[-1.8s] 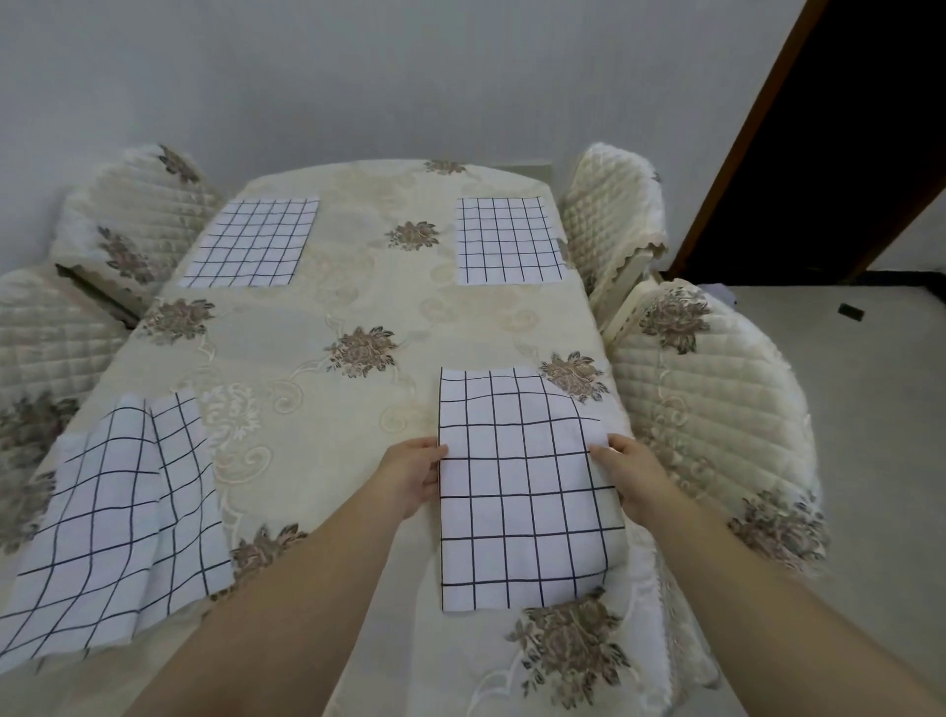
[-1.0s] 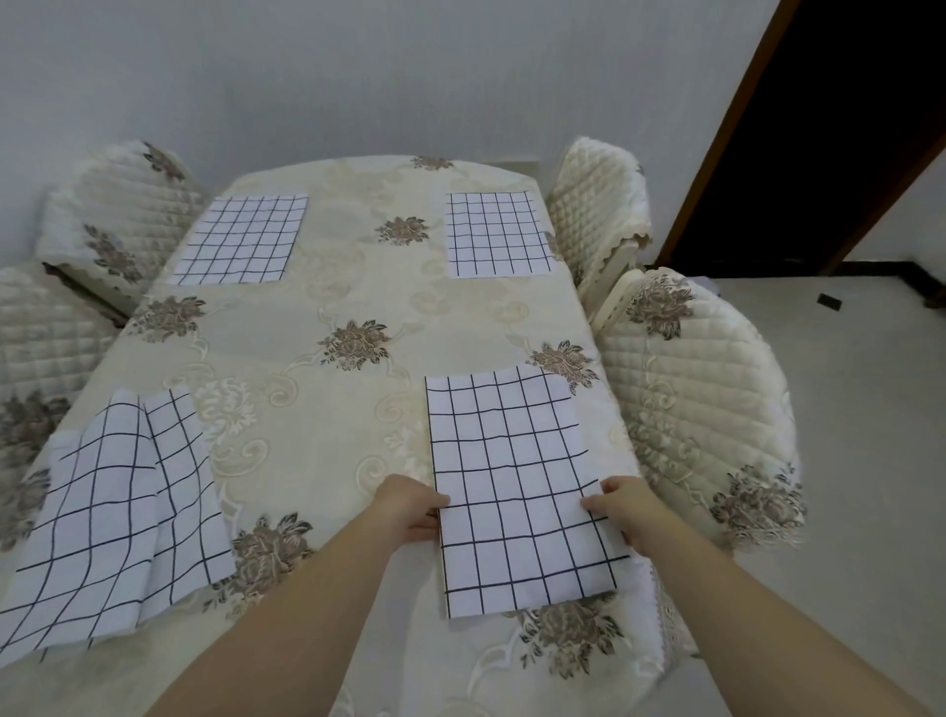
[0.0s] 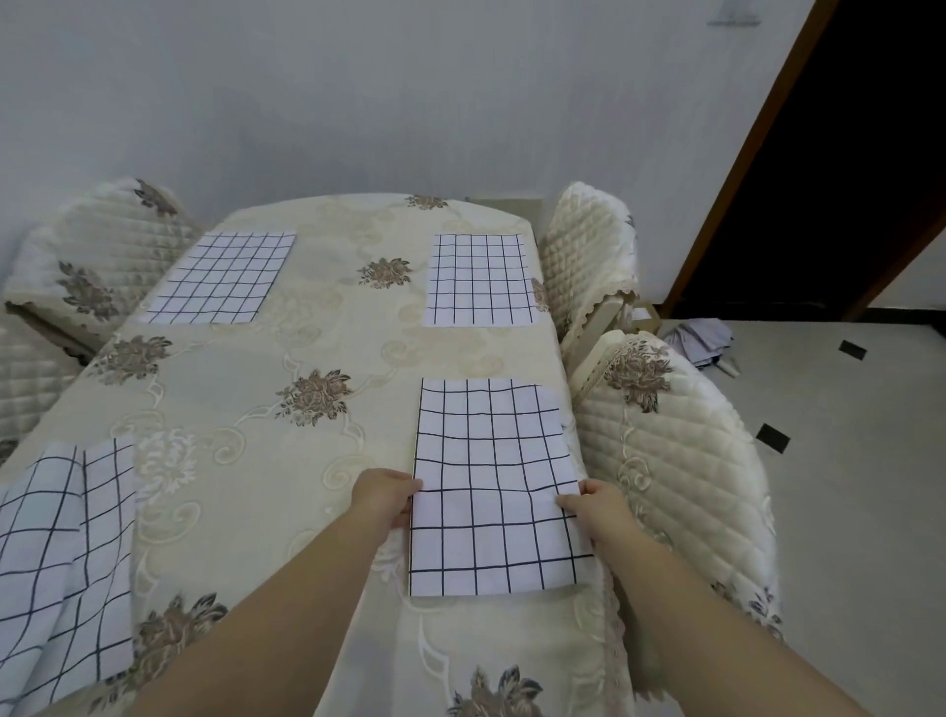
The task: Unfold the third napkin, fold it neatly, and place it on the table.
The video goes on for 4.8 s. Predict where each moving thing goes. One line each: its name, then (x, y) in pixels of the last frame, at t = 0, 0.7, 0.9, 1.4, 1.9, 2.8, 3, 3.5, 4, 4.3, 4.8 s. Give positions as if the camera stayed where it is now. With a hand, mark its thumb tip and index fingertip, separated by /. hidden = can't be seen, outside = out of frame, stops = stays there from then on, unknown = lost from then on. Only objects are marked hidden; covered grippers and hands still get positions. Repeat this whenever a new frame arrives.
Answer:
white grid-pattern napkin: (494, 476) (497, 488) (496, 496) (494, 510) (488, 504) stops
left hand: (422, 487)/(417, 485) (418, 518)/(414, 522) (413, 534)/(411, 536) (403, 548)/(397, 556) (456, 534)/(429, 464) (477, 582)/(446, 487) (485, 595)/(453, 507) (479, 633)/(447, 536) (483, 604)/(450, 514) (466, 522)/(430, 451) (464, 460)/(437, 398)
right hand: (557, 503)/(561, 503) (560, 523)/(571, 527) (560, 541)/(573, 545) (562, 555)/(576, 569) (520, 522)/(541, 483) (526, 576)/(544, 498) (496, 587)/(511, 519) (490, 612)/(516, 539) (488, 587)/(515, 519) (492, 513)/(518, 461) (465, 428)/(464, 403)

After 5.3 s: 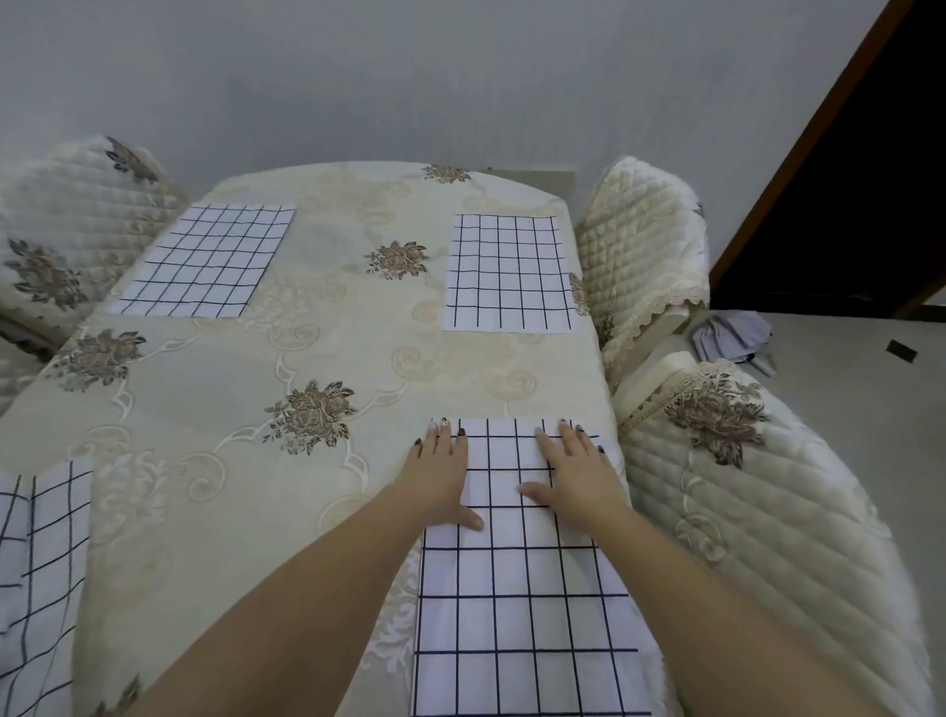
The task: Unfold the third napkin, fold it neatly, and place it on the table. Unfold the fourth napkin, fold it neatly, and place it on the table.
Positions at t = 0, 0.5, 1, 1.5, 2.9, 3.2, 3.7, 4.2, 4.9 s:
left hand: (483, 519)/(458, 424) (505, 563)/(464, 456) (491, 702)/(450, 572) (479, 655)/(437, 561) unknown
right hand: (520, 479)/(541, 421) (538, 540)/(555, 472) (493, 694)/(509, 592) (552, 660)/(575, 586) outside outside unknown

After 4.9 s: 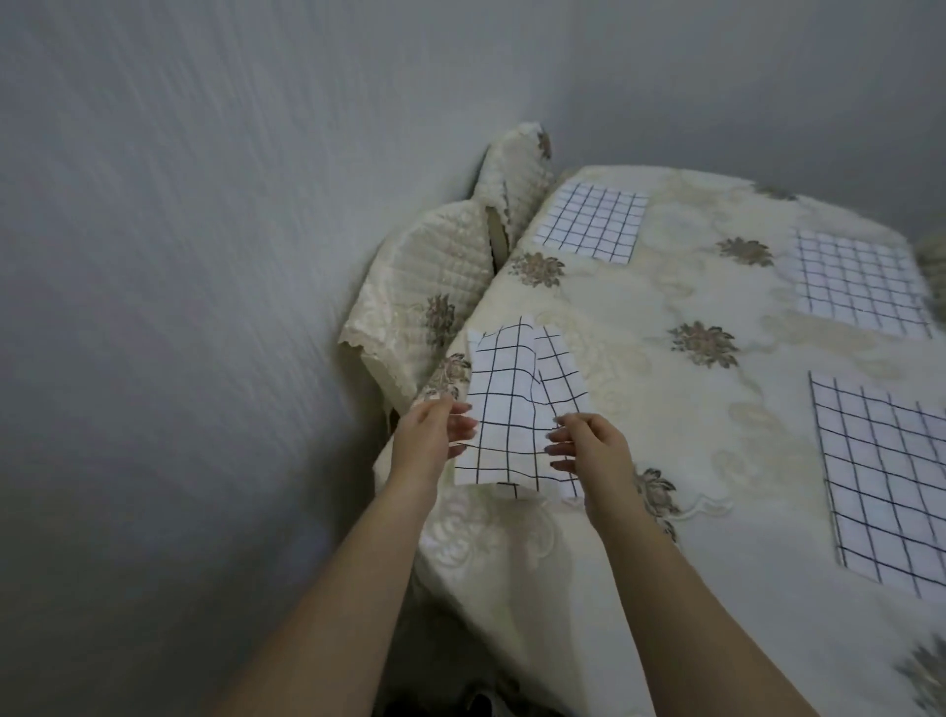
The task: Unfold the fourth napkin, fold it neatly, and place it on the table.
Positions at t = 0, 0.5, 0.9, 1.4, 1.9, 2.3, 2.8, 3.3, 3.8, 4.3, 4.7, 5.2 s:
white grid-pattern napkin: (520, 411) (520, 411) (531, 400) (528, 410) (623, 392) (678, 431) (692, 405) (743, 410) (740, 451) (678, 450) (636, 452) (589, 430)
left hand: (447, 400)/(469, 412) (462, 419)/(457, 415) (474, 417)/(465, 398) (486, 372)/(483, 361) (526, 398)/(512, 384) (594, 427)/(579, 423) (686, 457)/(749, 529) (662, 398)/(696, 397) (637, 381)/(626, 375) (542, 385)/(505, 371) (491, 403)/(486, 398) (441, 414)/(437, 411)
right hand: (566, 422)/(554, 425) (577, 423)/(568, 426) (469, 436)/(492, 400) (582, 380)/(581, 399) (733, 401)/(722, 409) (809, 442)/(814, 438) (831, 407)/(823, 410) (907, 443)/(899, 444) (908, 533)/(900, 539) (801, 589)/(801, 593) (751, 592)/(749, 593) (702, 548)/(704, 544)

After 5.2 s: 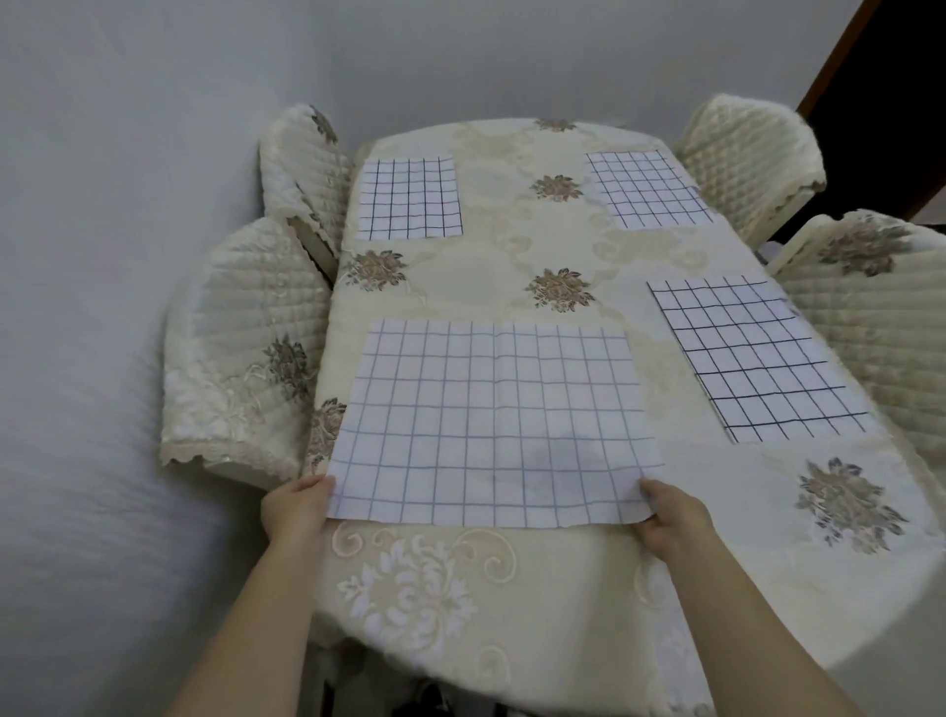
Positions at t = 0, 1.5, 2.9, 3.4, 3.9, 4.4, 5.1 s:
white grid-pattern napkin: (495, 418) (489, 410) (508, 378) (488, 377) (448, 353) (417, 337) (425, 377)
left hand: (338, 482)/(332, 480) (378, 355)/(367, 363) (438, 362)/(431, 394) (427, 349)/(443, 365) (375, 329)/(385, 331) (341, 295)/(347, 297) (349, 341)/(346, 325)
right hand: (635, 485)/(633, 478) (590, 347)/(594, 357) (517, 310)/(521, 312) (555, 300)/(546, 297) (535, 307)/(527, 307) (500, 289)/(498, 292) (480, 332)/(478, 331)

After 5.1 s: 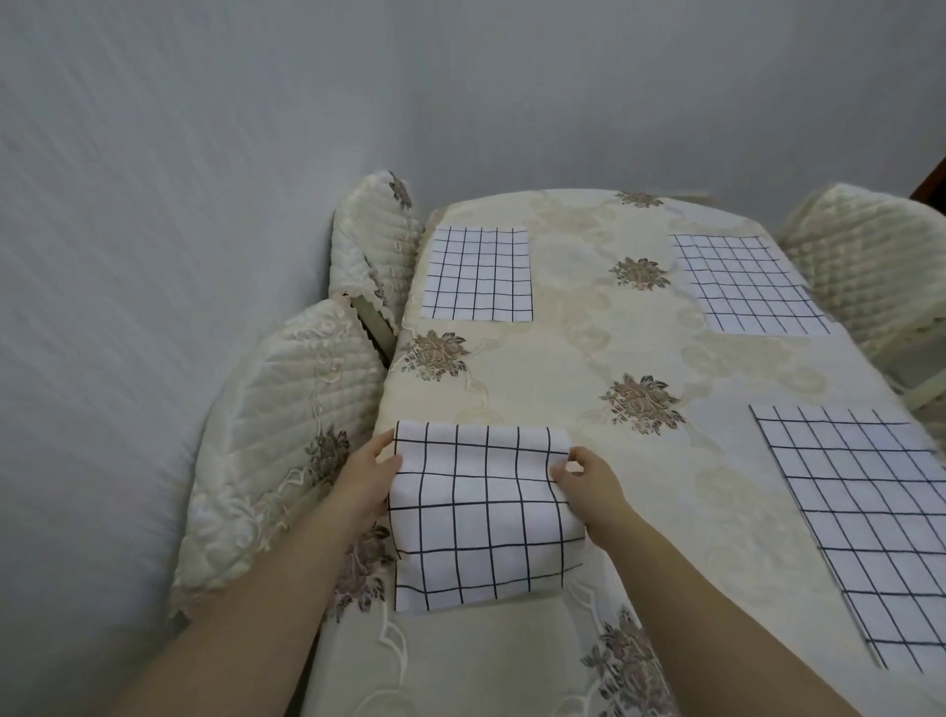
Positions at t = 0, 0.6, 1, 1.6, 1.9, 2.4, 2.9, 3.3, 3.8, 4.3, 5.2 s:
white grid-pattern napkin: (482, 510) (476, 557) (466, 531) (463, 502) (463, 502) (461, 498) (462, 500) (463, 506) (461, 502) (459, 481) (455, 480)
left hand: (401, 454)/(399, 430) (396, 472)/(398, 482) (404, 433)/(403, 429) (383, 429)/(377, 421) (371, 482)/(369, 474) (374, 601)/(367, 607) (371, 606)/(364, 622) (378, 565)/(374, 569) (377, 563)/(370, 561) (370, 539)/(364, 539) (421, 437)/(418, 390)
right hand: (554, 464)/(551, 464) (554, 494)/(561, 507) (540, 437)/(536, 441) (538, 433)/(546, 427) (507, 471)/(502, 456) (431, 551)/(380, 517) (432, 542)/(406, 499) (548, 538)/(555, 523) (545, 556)/(547, 566) (531, 526)/(535, 529) (448, 411)/(450, 388)

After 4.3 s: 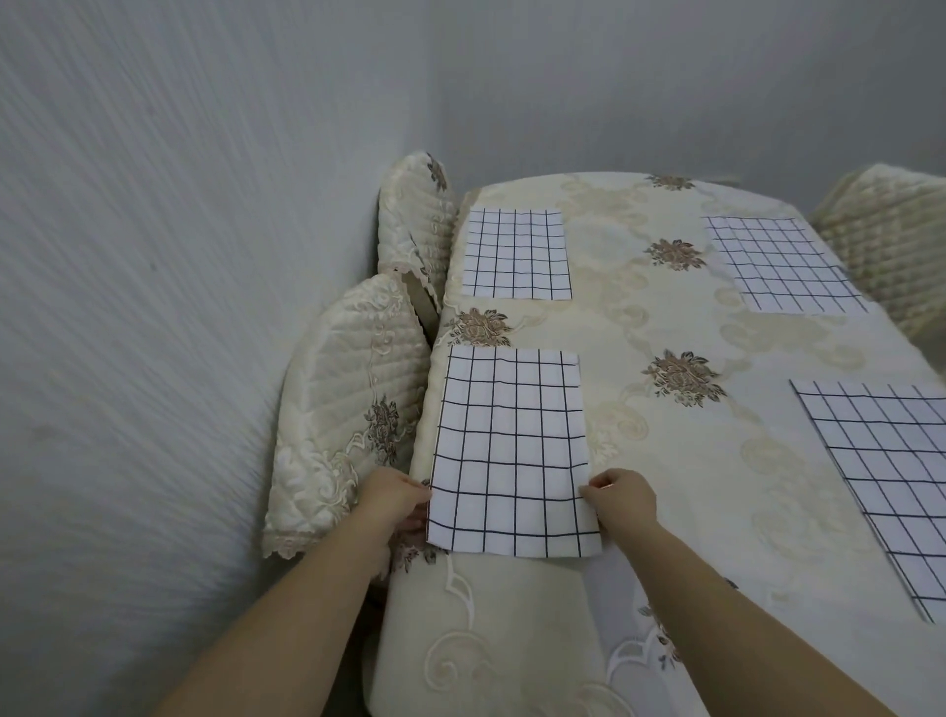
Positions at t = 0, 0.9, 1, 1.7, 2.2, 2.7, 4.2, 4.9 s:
left hand: (431, 498)/(427, 497) (471, 407)/(465, 362) (472, 414)/(470, 357) (480, 425)/(471, 352) (486, 509)/(478, 452) (478, 532)/(460, 465) (550, 469)/(556, 482) outside
right hand: (583, 488)/(586, 491) (496, 382)/(496, 361) (480, 393)/(483, 359) (524, 406)/(534, 359) (474, 500)/(477, 454) (540, 543)/(563, 475) (686, 514)/(678, 520) outside

